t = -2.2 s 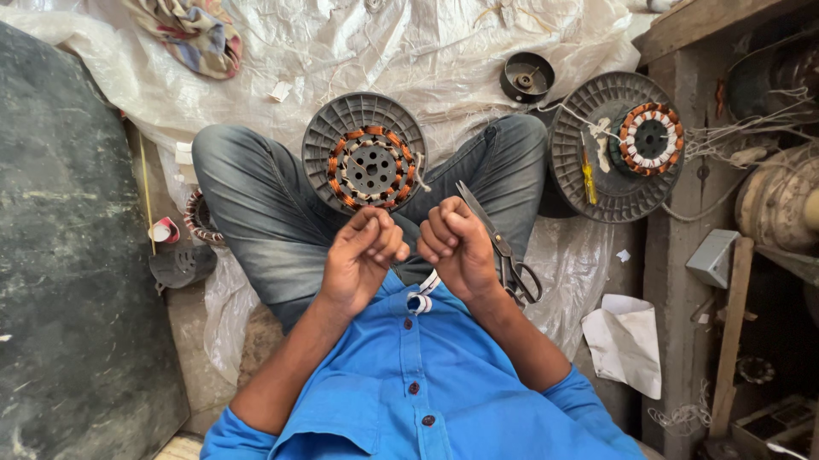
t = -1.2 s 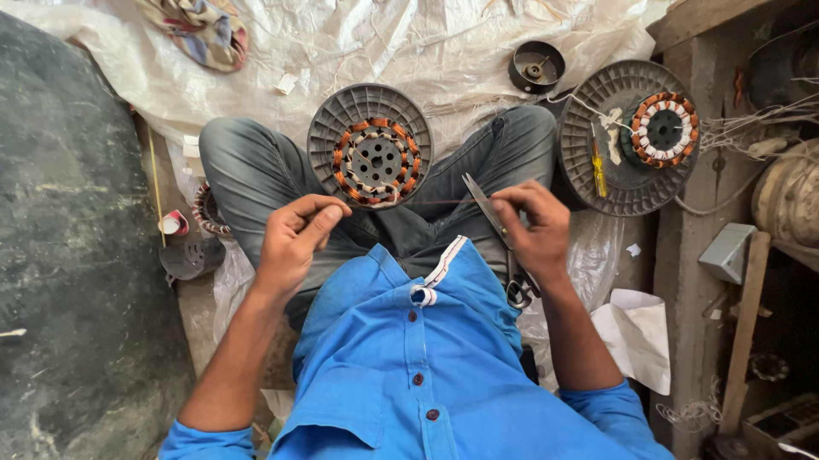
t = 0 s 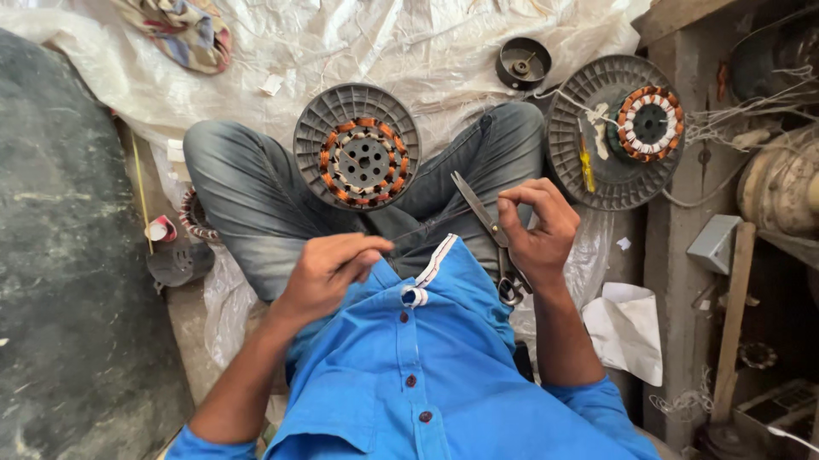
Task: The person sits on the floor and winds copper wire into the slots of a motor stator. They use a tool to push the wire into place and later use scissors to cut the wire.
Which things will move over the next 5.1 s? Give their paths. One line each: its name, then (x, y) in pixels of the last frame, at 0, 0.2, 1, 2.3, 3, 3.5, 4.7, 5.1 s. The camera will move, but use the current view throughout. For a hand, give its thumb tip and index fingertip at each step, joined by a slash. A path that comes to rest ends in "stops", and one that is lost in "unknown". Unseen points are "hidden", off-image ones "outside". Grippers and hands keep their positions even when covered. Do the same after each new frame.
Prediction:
thin copper wire: (433, 222) (411, 214) hidden (336, 203) (334, 220) (398, 235) (410, 235) (406, 243)
left hand: (380, 257)/(388, 247) (343, 235)/(351, 231) (324, 260)/(326, 268) (215, 197)/(197, 179) (198, 194)/(203, 187) (387, 232)/(389, 228) (396, 238)/(401, 236) (402, 243)/(399, 242)
right hand: (500, 196)/(507, 194) (523, 188)/(527, 186) (487, 205)/(494, 199) (432, 224)/(431, 213) (416, 240)/(413, 229) (403, 246)/(406, 234) (418, 239)/(420, 234) (409, 247)/(412, 235)

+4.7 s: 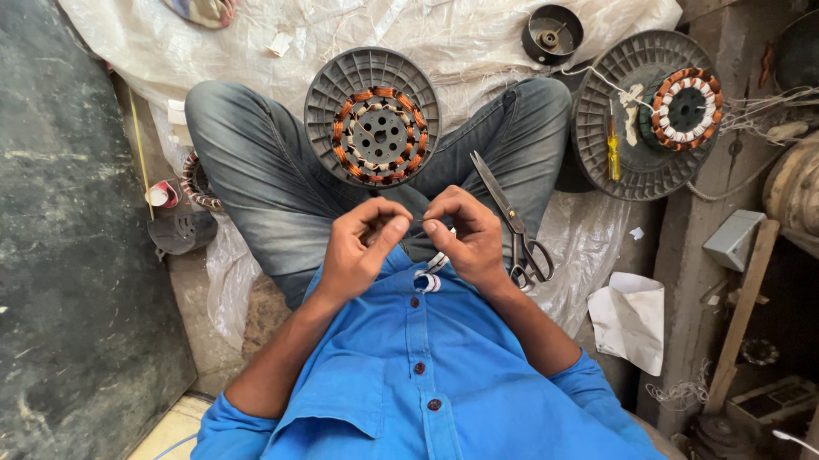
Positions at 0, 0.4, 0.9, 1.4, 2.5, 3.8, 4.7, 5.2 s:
thin copper wire: (417, 220) (413, 228) (416, 234) (410, 233) (414, 231) (436, 209) (410, 205) (342, 248)
left hand: (402, 223)/(408, 220) (408, 228)/(405, 227) (402, 238)/(399, 233) (393, 234)/(390, 231) (393, 238)/(390, 234) (340, 220)/(340, 219) (398, 207)/(398, 204) (271, 176)/(319, 208)
right hand: (426, 225)/(428, 219) (416, 232)/(419, 220) (430, 232)/(432, 225) (437, 237)/(444, 214) (436, 227)/(437, 223) (540, 179)/(543, 181) (420, 219)/(423, 209) (459, 209)/(457, 204)

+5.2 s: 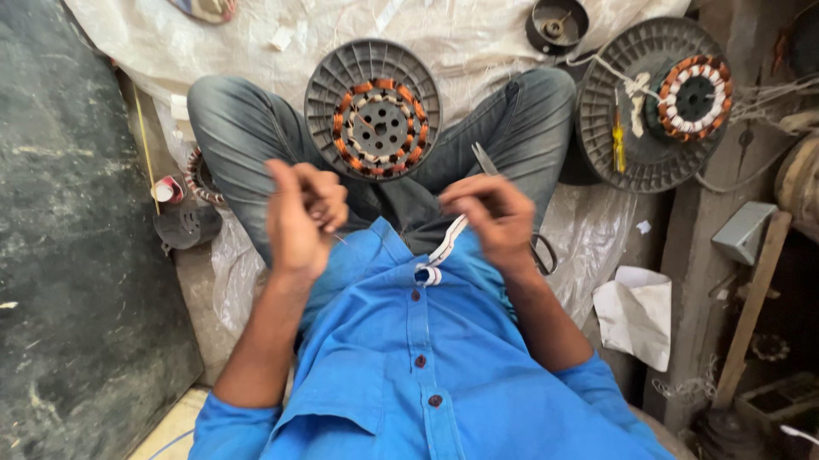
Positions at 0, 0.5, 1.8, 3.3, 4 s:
thin copper wire: (343, 240) hidden (407, 214) (366, 180) (400, 185)
left hand: (271, 167)/(320, 200) (294, 224)/(298, 235) (372, 203)/(401, 209) (331, 176)/(352, 171) (356, 184)/(365, 175)
right hand: (462, 201)/(460, 196) (496, 174)/(504, 170) (414, 217)/(413, 206) (399, 230)/(395, 192) (435, 197)/(435, 187)

